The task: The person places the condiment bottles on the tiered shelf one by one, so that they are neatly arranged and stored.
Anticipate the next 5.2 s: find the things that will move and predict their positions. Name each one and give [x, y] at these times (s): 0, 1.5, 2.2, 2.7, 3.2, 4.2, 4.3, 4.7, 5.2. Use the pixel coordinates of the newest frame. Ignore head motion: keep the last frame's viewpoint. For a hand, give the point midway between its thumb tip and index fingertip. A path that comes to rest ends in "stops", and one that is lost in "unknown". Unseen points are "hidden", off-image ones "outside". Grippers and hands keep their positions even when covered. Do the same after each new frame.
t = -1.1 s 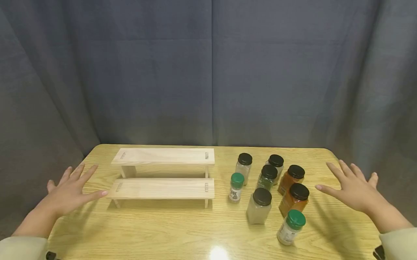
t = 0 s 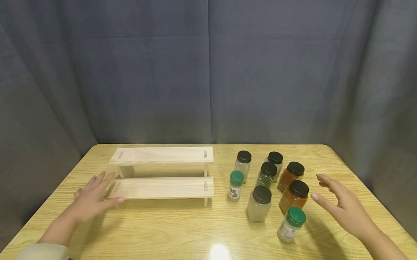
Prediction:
large green-capped shaker bottle with white label: [291, 225] [290, 225] [290, 225] [289, 223] [289, 218] [275, 203] [270, 202] [252, 192] [223, 184]
right hand: [308, 181] [288, 208] [287, 208] [287, 206] [288, 202] [274, 186] [270, 184] [251, 176] [223, 168]

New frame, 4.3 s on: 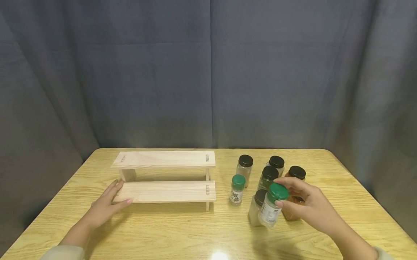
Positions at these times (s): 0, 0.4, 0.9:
large green-capped shaker bottle with white label: [272, 205] [254, 195] [225, 188]
right hand: [272, 187] [253, 179] [225, 171]

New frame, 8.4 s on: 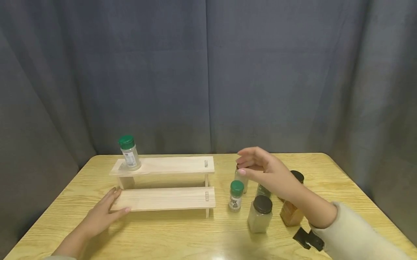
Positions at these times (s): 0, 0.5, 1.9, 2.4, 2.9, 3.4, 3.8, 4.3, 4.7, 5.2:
black-lidded square jar of pale powder: [260, 214] [260, 214] [259, 214] [259, 214] [259, 214] [259, 213] [260, 214] [260, 210] [258, 205] [250, 193]
right hand: [237, 161] [261, 174] [261, 199] [258, 201] [257, 200] [257, 201] [258, 201] [259, 197] [258, 191] [249, 180]

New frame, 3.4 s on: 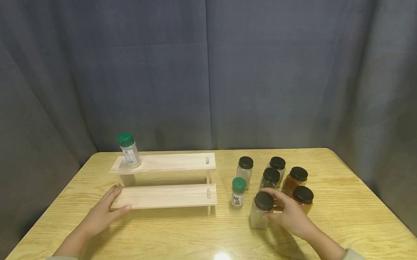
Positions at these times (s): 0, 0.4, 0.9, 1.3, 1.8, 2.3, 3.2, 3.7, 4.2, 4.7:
black-lidded square jar of pale powder: [261, 211] [262, 212] [263, 208] [261, 204] [252, 191] [231, 182] [189, 168] [174, 159] [163, 154] [156, 150]
right hand: [259, 198] [260, 199] [261, 195] [260, 189] [251, 178] [231, 169] [192, 156] [176, 148] [165, 143] [158, 140]

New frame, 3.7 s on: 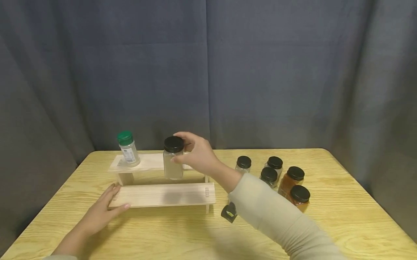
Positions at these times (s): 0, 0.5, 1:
black-lidded square jar of pale powder: [173, 158] [162, 153] [155, 150]
right hand: [175, 148] [164, 142] [158, 139]

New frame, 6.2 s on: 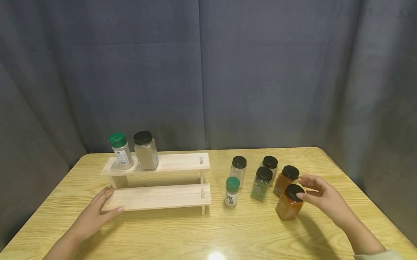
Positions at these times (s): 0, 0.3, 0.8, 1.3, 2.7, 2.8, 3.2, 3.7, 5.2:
black-lidded square jar of red-orange spice: [290, 202] [290, 202] [290, 202] [290, 202] [290, 197] [289, 196] [287, 191] [274, 184] [221, 168]
right hand: [294, 182] [293, 186] [288, 191] [288, 189] [287, 184] [286, 183] [284, 178] [275, 170] [224, 153]

